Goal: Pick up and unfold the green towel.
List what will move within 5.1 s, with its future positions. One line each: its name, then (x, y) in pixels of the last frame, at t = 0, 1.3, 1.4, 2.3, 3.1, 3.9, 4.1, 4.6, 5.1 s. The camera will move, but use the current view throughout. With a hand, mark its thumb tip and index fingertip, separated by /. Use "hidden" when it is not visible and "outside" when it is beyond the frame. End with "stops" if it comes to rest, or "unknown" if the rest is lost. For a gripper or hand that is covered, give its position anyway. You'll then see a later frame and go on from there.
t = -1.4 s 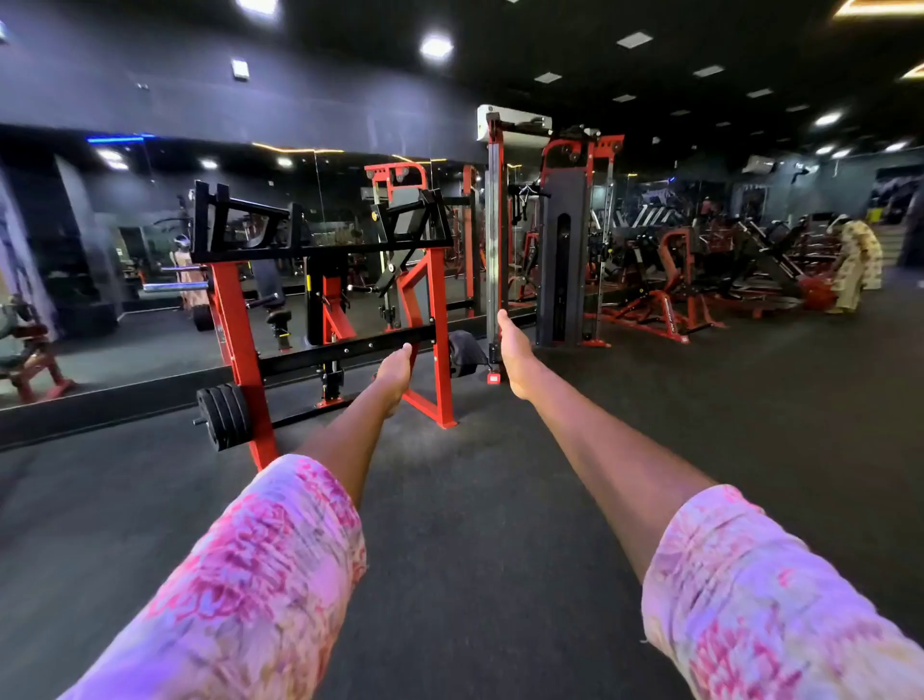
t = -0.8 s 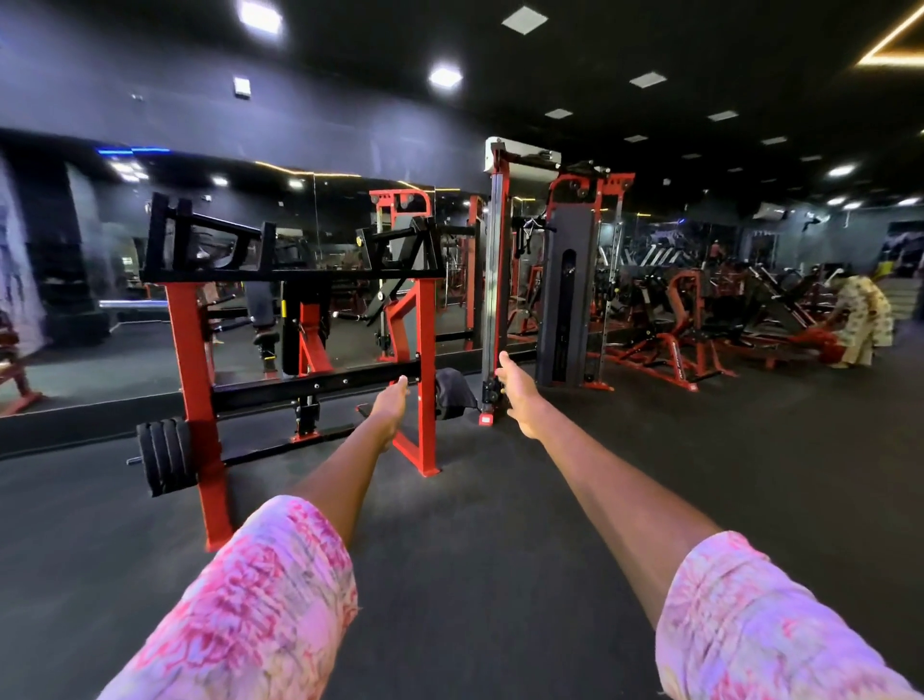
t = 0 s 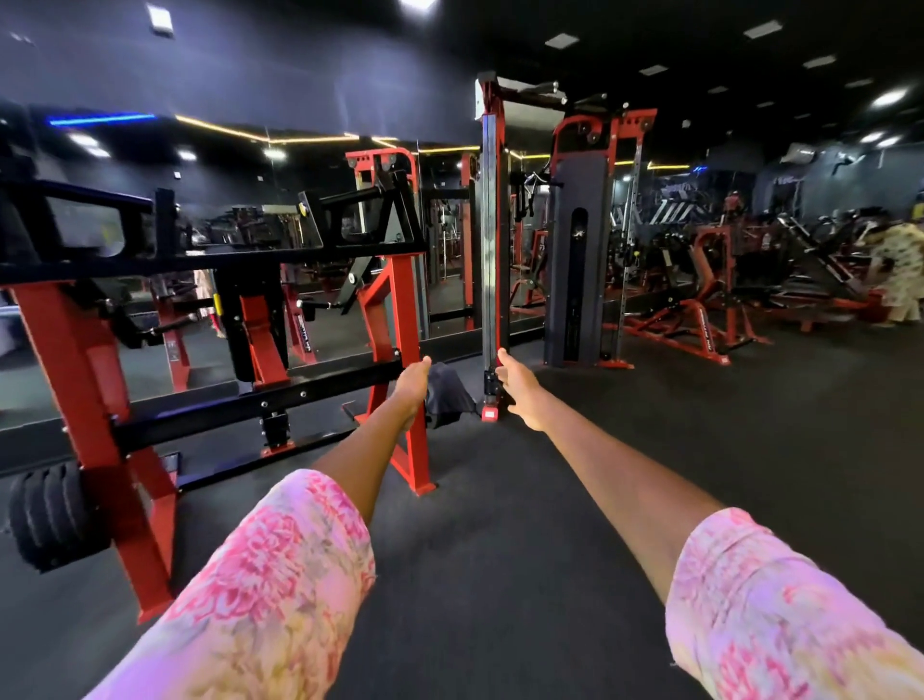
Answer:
green and dark grey towel: (448, 394) (448, 394) (448, 394) (448, 394) (438, 391) (438, 393) (442, 385) (451, 363) (477, 337)
left hand: (427, 359)/(432, 371) (464, 306)/(458, 309) (466, 306)/(461, 309) (452, 339)/(444, 342) (440, 360)/(434, 361) (425, 361)/(422, 362) (428, 351)/(425, 352) (452, 330)/(450, 336) (472, 319)/(475, 318)
right hand: (498, 352)/(497, 372) (482, 294)/(478, 308) (480, 297)/(476, 310) (460, 326)/(459, 337) (444, 356)/(445, 358) (445, 357)/(441, 359) (446, 352)/(447, 354) (455, 332)/(454, 331) (484, 313)/(484, 313)

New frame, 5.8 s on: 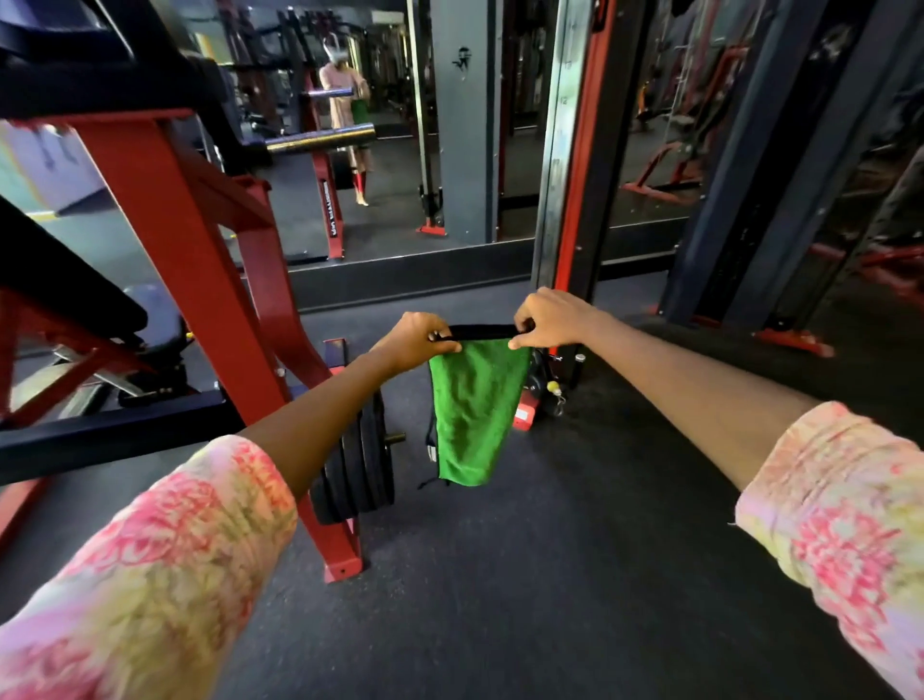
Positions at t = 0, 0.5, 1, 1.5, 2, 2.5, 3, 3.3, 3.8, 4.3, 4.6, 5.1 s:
green and dark grey towel: (475, 404) (500, 489) (509, 489) (565, 484) (513, 464) (533, 439) (520, 392) (492, 337) (474, 283) (505, 258) (515, 262) (497, 252)
left hand: (454, 349)/(442, 345) (471, 391)/(450, 390) (475, 373)/(463, 365) (540, 357)/(533, 345) (459, 361)/(467, 357) (557, 444)/(521, 407) (503, 349)/(504, 350) (480, 292)/(477, 295) (433, 250)/(437, 259) (481, 222)/(462, 214) (492, 203)/(492, 217) (477, 220)/(478, 235)
right hand: (508, 345)/(534, 344) (546, 368)/(558, 378) (556, 371)/(575, 363) (542, 383)/(545, 358) (553, 475)/(559, 484) (559, 393)/(543, 391) (556, 359)/(561, 370) (547, 329)/(531, 320) (523, 260)/(519, 269) (501, 230)/(502, 204) (499, 219)/(504, 205) (501, 232)/(498, 228)

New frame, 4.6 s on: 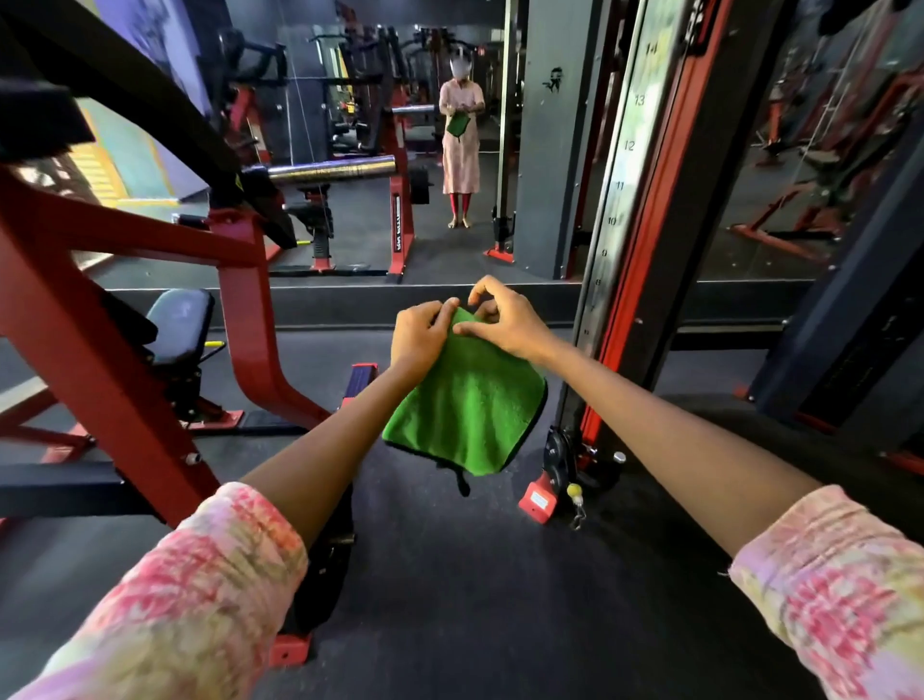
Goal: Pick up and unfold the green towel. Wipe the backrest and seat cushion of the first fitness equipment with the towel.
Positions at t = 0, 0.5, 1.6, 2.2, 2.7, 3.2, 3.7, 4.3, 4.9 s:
green and dark grey towel: (466, 400) (463, 365) (443, 245) (425, 213) (385, 198) (323, 201) (277, 205) (200, 240) (129, 245)
left hand: (453, 302)/(439, 330) (441, 316)/(440, 336) (425, 232)/(424, 236) (407, 206)/(408, 208) (368, 190)/(367, 195) (308, 197)/(306, 203) (265, 199)/(261, 208) (189, 233)/(185, 242) (124, 235)/(128, 247)
right hand: (453, 331)/(468, 309) (470, 339)/(473, 328) (451, 232)/(456, 228) (430, 202)/(431, 201) (389, 186)/(386, 185) (328, 190)/(321, 190) (275, 196)/(266, 198) (186, 231)/(174, 235) (107, 235)/(95, 241)

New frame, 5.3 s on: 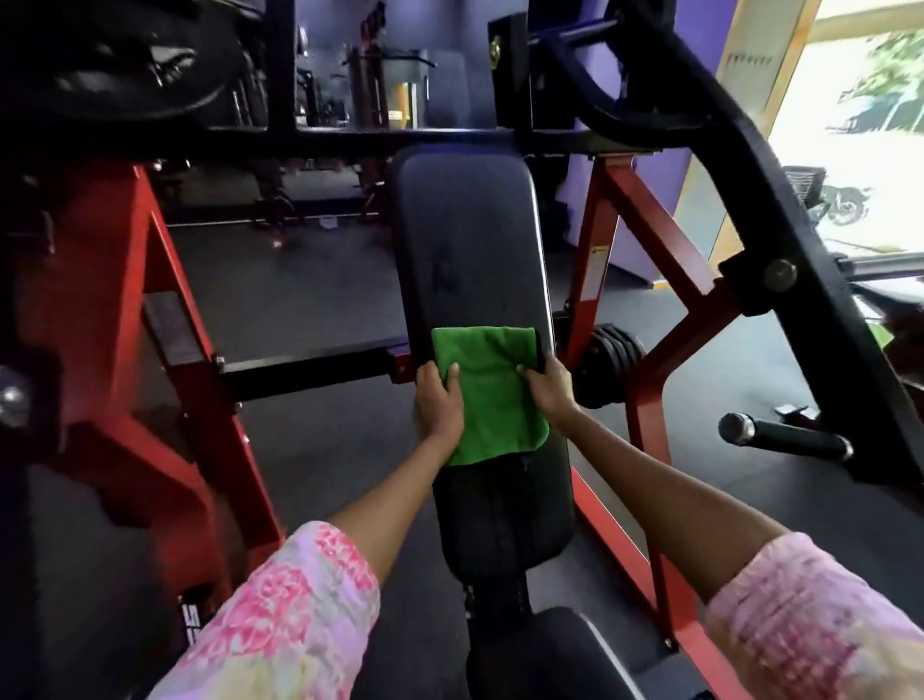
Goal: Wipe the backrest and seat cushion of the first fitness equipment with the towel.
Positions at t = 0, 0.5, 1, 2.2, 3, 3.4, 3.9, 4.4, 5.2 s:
green and dark grey towel: (489, 393) (461, 242) (467, 200) (482, 204) (461, 223) (480, 205) (496, 199) (508, 218) (501, 237)
left hand: (450, 360)/(443, 374) (427, 210)/(418, 222) (444, 162)/(424, 170) (393, 118)/(421, 134) (364, 120)/(405, 135) (378, 106)/(413, 136) (432, 109)/(425, 148) (416, 108)/(428, 135) (421, 115)/(426, 135)
right hand: (521, 364)/(525, 355) (494, 216)/(504, 213) (498, 179)/(526, 162) (453, 166)/(451, 139) (427, 191)/(411, 165) (456, 160)/(452, 141) (482, 140)/(485, 133) (506, 166)/(524, 149) (496, 198)/(506, 179)

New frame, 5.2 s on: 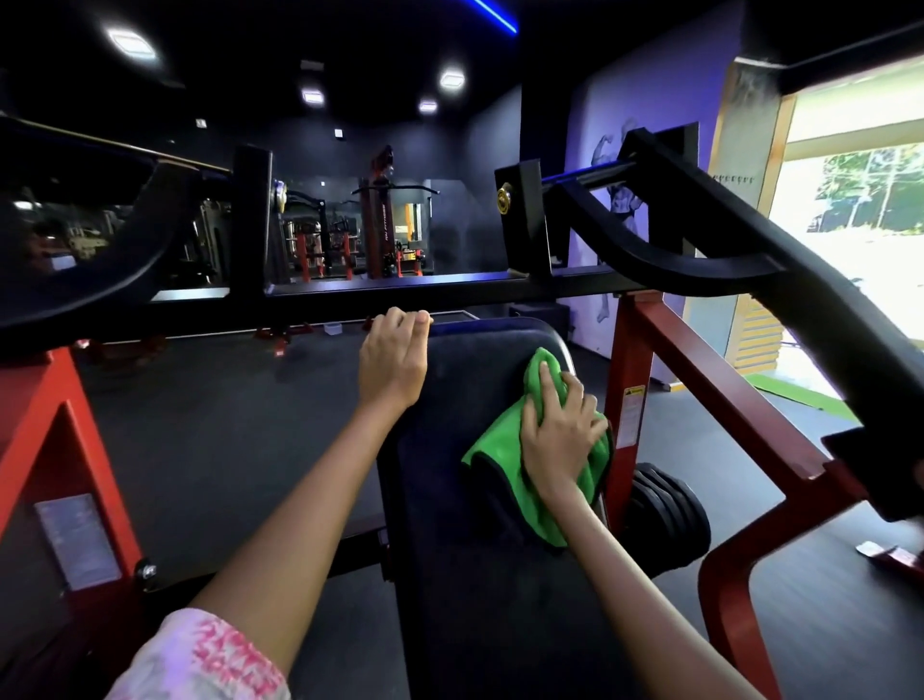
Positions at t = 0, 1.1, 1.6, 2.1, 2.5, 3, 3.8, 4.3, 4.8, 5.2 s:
green and dark grey towel: (537, 455) (471, 548) (489, 581) (539, 584) (554, 592) (575, 570) (584, 625) (504, 698) (511, 697) outside
left hand: (419, 310)/(427, 320) (432, 336)/(423, 321) (451, 362)/(420, 330) (471, 424)/(431, 374) (464, 420)/(428, 374) (464, 420)/(428, 374) (464, 423)/(428, 375) (460, 424)/(431, 379) (460, 425)/(430, 380) (496, 505)/(478, 456)
right hand: (527, 401)/(538, 369) (416, 548)/(384, 508) (447, 559)/(415, 516) (514, 541)/(505, 491) (530, 547)/(527, 496) (569, 510)/(580, 471) (581, 555)/(596, 512) (465, 657)/(453, 598) (462, 660)/(442, 604) (528, 658)/(521, 600)

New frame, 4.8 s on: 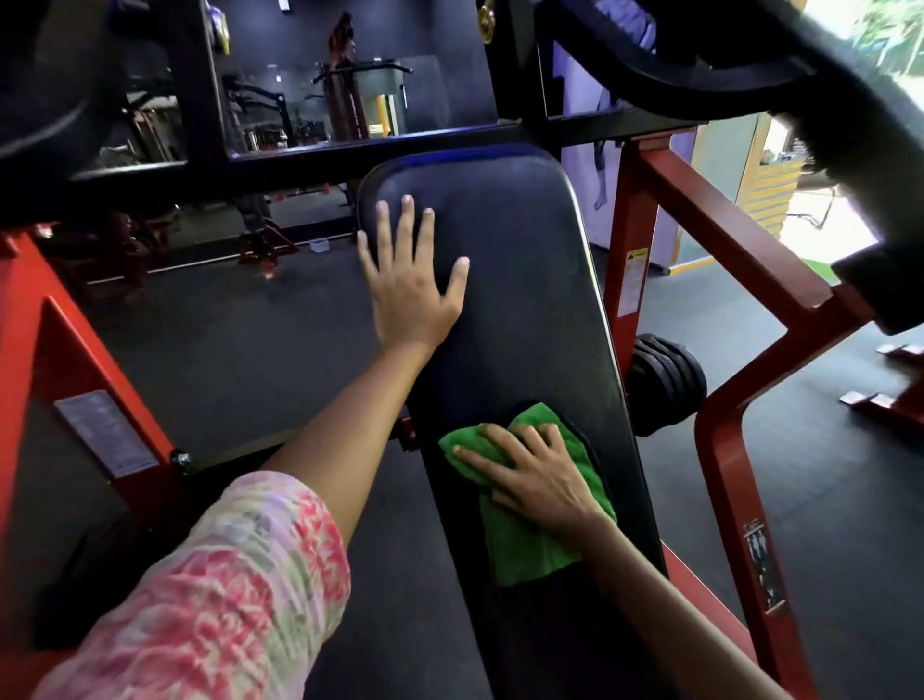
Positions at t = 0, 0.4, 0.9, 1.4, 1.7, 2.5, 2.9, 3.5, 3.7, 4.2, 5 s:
green and dark grey towel: (530, 495) (564, 513) (590, 479) (600, 502) (596, 543) (525, 587) (497, 593) (549, 661) (571, 574) (578, 586) (629, 591)
left hand: (460, 258)/(424, 215) (504, 333)/(482, 291) (537, 370)/(517, 323) (541, 372)/(517, 326) (537, 371)/(516, 325) (539, 372)/(518, 326) (542, 414)/(528, 361) (545, 461)/(544, 401) (548, 462)/(546, 401) (549, 460)/(545, 402) (607, 561)/(596, 492)
right hand: (483, 474)/(459, 428) (544, 467)/(534, 421) (591, 431)/(603, 390) (601, 452)/(618, 418) (603, 491)/(622, 454) (489, 544)/(507, 498) (469, 540)/(490, 494) (556, 607)/(578, 562) (583, 516)/(613, 496) (586, 527)/(616, 511) (650, 531)/(674, 517)

